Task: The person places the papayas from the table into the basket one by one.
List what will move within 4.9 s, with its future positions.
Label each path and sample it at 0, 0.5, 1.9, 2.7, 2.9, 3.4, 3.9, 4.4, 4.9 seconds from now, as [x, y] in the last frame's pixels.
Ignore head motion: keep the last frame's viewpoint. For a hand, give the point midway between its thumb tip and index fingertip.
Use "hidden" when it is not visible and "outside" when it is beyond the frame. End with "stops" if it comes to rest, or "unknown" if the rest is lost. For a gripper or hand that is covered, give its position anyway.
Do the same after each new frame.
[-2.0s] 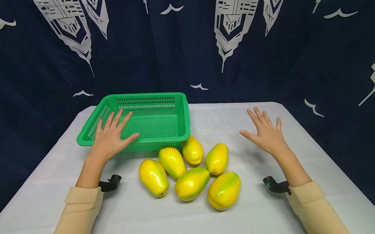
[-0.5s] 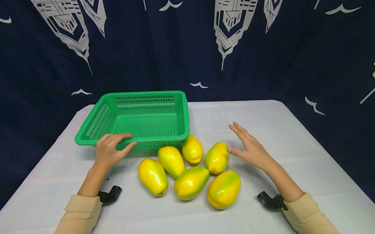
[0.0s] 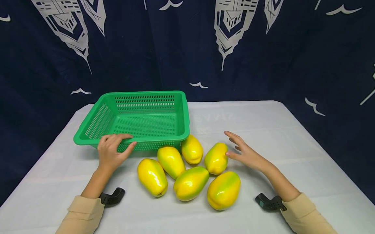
yellow papaya: [216, 159] [216, 159] [219, 161] [220, 161] [221, 159] [222, 155] [222, 149] [220, 147] [218, 145]
right hand: [229, 142] [226, 147] [231, 157] [232, 155] [233, 153] [236, 148] [237, 144] [236, 143] [234, 141]

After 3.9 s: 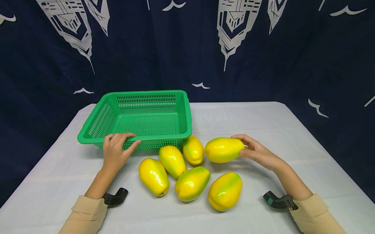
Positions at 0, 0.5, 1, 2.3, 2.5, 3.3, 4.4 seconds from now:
yellow papaya: [224, 150] [222, 148] [220, 145] [213, 139] [213, 137] [208, 129] [192, 128]
right hand: [239, 145] [238, 144] [236, 142] [230, 140] [230, 140] [224, 131] [207, 129]

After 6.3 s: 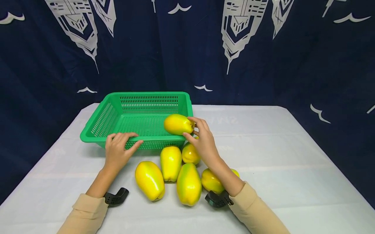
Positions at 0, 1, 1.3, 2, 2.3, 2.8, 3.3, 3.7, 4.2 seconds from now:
yellow papaya: [179, 125] [175, 128] [173, 130] stops
right hand: [190, 125] [184, 128] [184, 130] [185, 128] [188, 125] [196, 124] [204, 130] [211, 135] [213, 143]

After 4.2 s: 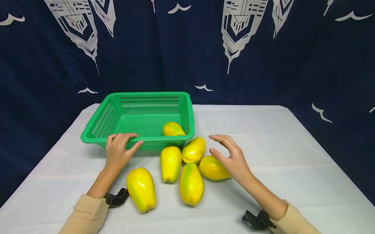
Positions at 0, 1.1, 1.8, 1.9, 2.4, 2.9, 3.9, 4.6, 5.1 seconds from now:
yellow papaya: [217, 168] [217, 168] [219, 166] [219, 166] [218, 163] [217, 164] [221, 159] [220, 155] [211, 143]
right hand: [213, 143] [220, 156] [225, 165] [226, 165] [225, 164] [227, 164] [233, 160] [234, 158] [226, 146]

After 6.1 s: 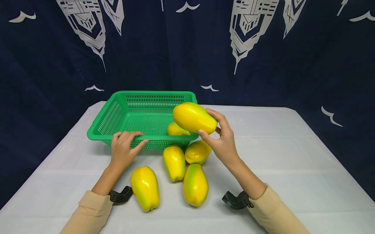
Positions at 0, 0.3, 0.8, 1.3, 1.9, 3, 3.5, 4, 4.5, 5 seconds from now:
yellow papaya: [195, 118] [185, 120] [176, 125] [175, 124] [173, 127] [169, 128] [177, 128] stops
right hand: [207, 121] [197, 122] [188, 125] [186, 125] [182, 126] [181, 127] [181, 127] [181, 128] [183, 129] [187, 130]

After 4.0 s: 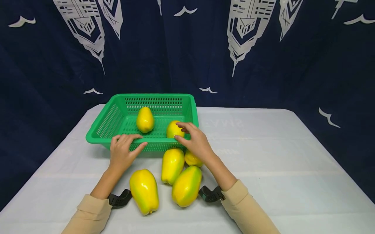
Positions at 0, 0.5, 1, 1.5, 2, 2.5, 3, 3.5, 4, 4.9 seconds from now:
right hand: [180, 130] [182, 131] [186, 132] [194, 133] [202, 139] [210, 141] [212, 140] [210, 143] [209, 144] [207, 148]

